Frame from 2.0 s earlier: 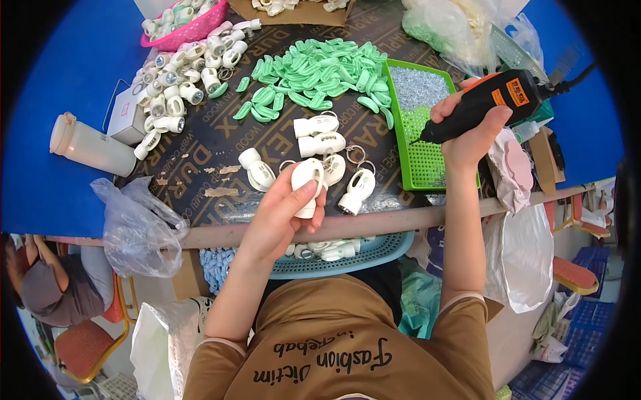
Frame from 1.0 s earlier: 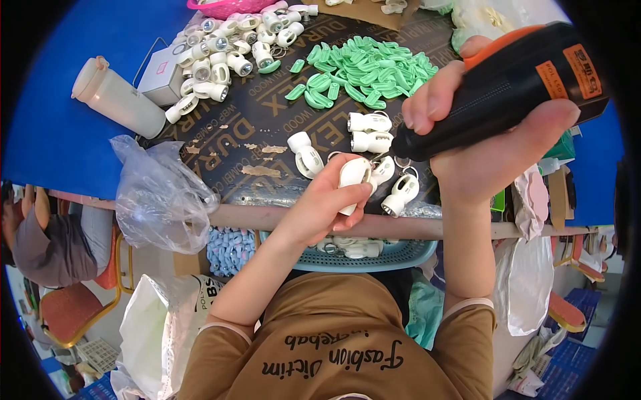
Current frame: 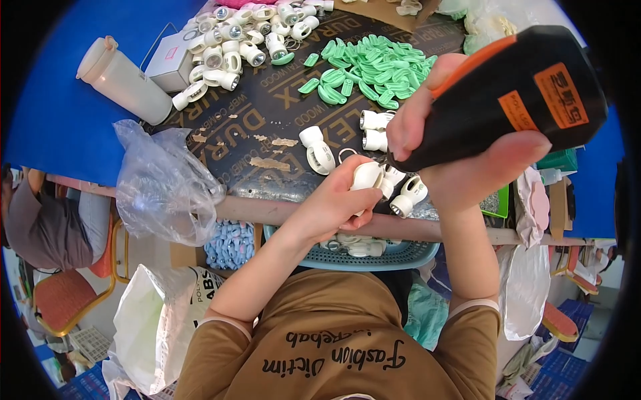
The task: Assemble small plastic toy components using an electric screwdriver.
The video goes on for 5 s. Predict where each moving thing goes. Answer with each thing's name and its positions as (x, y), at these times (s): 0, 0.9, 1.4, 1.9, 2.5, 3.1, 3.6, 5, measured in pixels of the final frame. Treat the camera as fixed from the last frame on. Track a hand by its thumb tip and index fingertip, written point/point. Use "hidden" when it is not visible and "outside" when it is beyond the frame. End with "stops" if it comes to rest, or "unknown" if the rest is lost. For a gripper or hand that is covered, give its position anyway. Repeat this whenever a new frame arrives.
black and orange electric screwdriver: (501, 102) (551, 191) (556, 243) (558, 251) (556, 230) (556, 234) (552, 228) (553, 229)
clear plastic bag: (165, 185) (165, 185) (165, 185) (165, 185) (165, 185) (169, 162) (115, 86) (476, 43)
white toy keychain flashlight: (366, 182) (371, 154) (371, 167) stops
left hand: (382, 193)/(380, 172) (385, 175)/(368, 142) unknown
right hand: (513, 133)/(413, 93) (590, 244)/(568, 146) (575, 288)/(568, 211) (574, 293)/(572, 220) (577, 269)/(567, 196) (577, 264)/(563, 200) (572, 258)/(558, 192) (571, 258)/(557, 193)

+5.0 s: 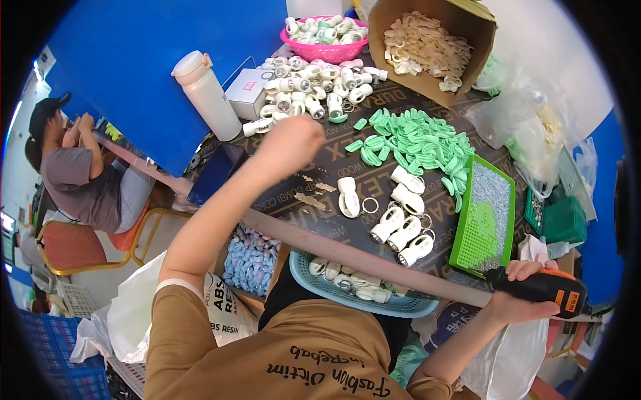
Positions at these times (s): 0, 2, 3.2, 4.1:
black and orange electric screwdriver: (541, 289) (528, 212) (507, 192) (492, 195)
left hand: (321, 139)/(314, 142) (389, 240)/(401, 217) (408, 246)/(418, 227) (408, 256)/(418, 235)
right hand: (556, 315)/(549, 256) (547, 224)/(525, 192) (571, 259)/(499, 145) (546, 267)/(476, 160)

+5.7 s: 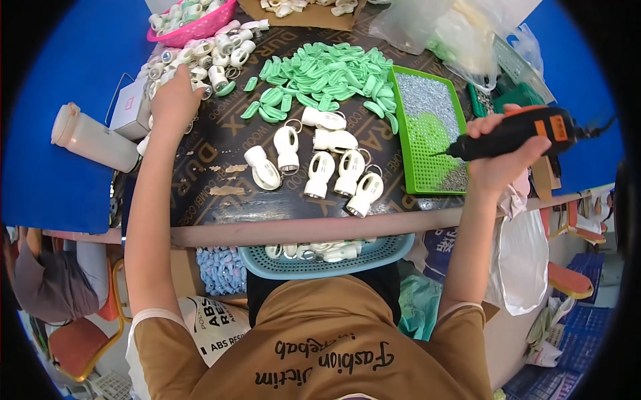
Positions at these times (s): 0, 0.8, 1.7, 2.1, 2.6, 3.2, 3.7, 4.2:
black and orange electric screwdriver: (513, 134) (483, 107) (475, 124) (462, 121) (452, 124) (452, 144) (543, 169) (524, 134)
white toy keychain flashlight: hidden (281, 155) (340, 197) (340, 201) (343, 201) (345, 201) (351, 152) (358, 114)
left hand: (201, 91)/(183, 79) (252, 147)/(257, 151) (353, 201)/(354, 176) (352, 209)/(356, 176) (357, 208)/(355, 183) (359, 210)/(357, 185) (359, 165)/(350, 133) (186, 109)/(172, 117)
right hand: (551, 149)/(506, 106) (502, 110)/(475, 81) (586, 175)/(459, 54) (577, 205)/(430, 57) (541, 192)/(408, 69) (532, 213)/(410, 106) (598, 212)/(546, 117) (565, 149)/(517, 100)

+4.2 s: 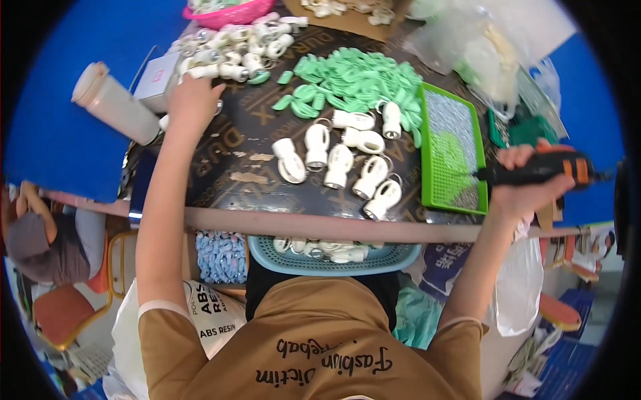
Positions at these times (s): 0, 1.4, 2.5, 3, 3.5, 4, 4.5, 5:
black and orange electric screwdriver: (539, 169) (519, 138) (507, 188) (493, 193) (470, 169) (500, 148) (524, 171) (532, 193)
white toy keychain flashlight: hidden (351, 205) (371, 214) (368, 215) (357, 210) (344, 202) (316, 121) (338, 141)
left hand: (220, 87)/(203, 92) (371, 212)/(371, 198) (388, 225)/(386, 200) (383, 221)/(378, 204) (375, 213)/(369, 202) (360, 213)/(357, 194) (319, 134)/(316, 106) (405, 203)/(410, 190)
right hand: (573, 188)/(537, 137) (552, 150)/(512, 113) (591, 271)/(522, 118) (572, 310)/(493, 126) (551, 275)/(435, 114) (590, 229)/(504, 67) (576, 223)/(515, 122) (595, 254)/(554, 141)

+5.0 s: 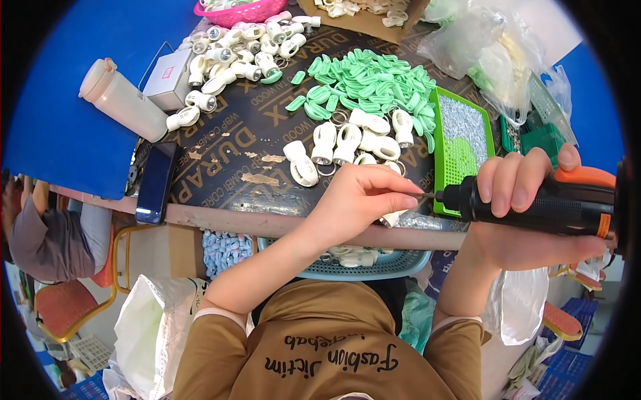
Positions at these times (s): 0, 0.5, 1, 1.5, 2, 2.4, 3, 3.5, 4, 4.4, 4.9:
black and orange electric screwdriver: (541, 200) (526, 276) (526, 278) (547, 259) (548, 236) (543, 231) (533, 221) (522, 212) (506, 207) (502, 205) (496, 215)
white toy keychain flashlight: (218, 82) (218, 82) (218, 82) (218, 82) (262, 95) (311, 114) (383, 189) (378, 202) (372, 209) stops
left hand: (412, 207)/(418, 194) (373, 184)/(392, 187) (376, 191)/(391, 182) (310, 135)/(312, 122) (221, 82)/(221, 74) (293, 101)/(307, 84) (367, 181)/(392, 182) (383, 209)/(389, 182) (387, 218)/(395, 189) (390, 223)/(394, 190) (391, 220)/(390, 196)
right hand: (600, 261)/(564, 147) (544, 354)/(567, 256) (545, 356)/(568, 267) (557, 339)/(587, 240) (564, 314)/(581, 206) (569, 298)/(575, 198) (574, 288)/(564, 187) (572, 291)/(556, 172) (571, 294)/(536, 146) (559, 296)/(522, 141) (535, 287)/(483, 165)

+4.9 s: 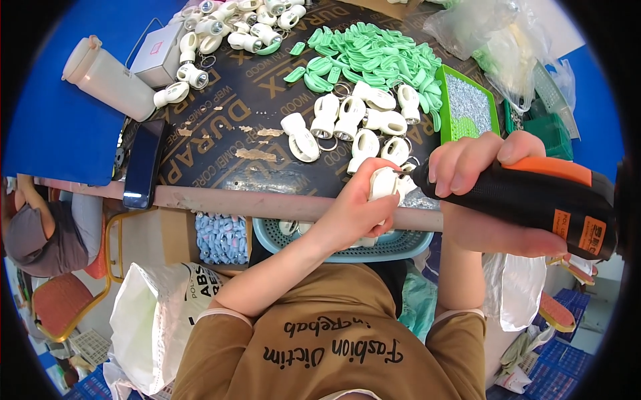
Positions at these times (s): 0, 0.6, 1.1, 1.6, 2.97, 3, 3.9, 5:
black and orange electric screwdriver: (521, 200) (523, 205) (556, 174) (545, 146) (536, 121) (542, 124) (520, 116) (515, 168)
white toy keychain flashlight: (383, 192) (381, 191) (335, 153) (321, 163) stops
left hand: (400, 199)/(399, 174) (399, 199)/(397, 172) (347, 176)/(345, 142) (260, 17)/(256, 16) (382, 177)/(389, 154) (385, 179)/(388, 155) (393, 186)/(390, 159) (387, 189)/(384, 166)
right hand: (554, 279)/(511, 146) (549, 280)/(508, 151) (589, 208)/(558, 139) (574, 163)/(541, 119) (570, 133)/(531, 96) (579, 137)/(536, 96) (588, 194)/(491, 61) (547, 250)/(459, 120)

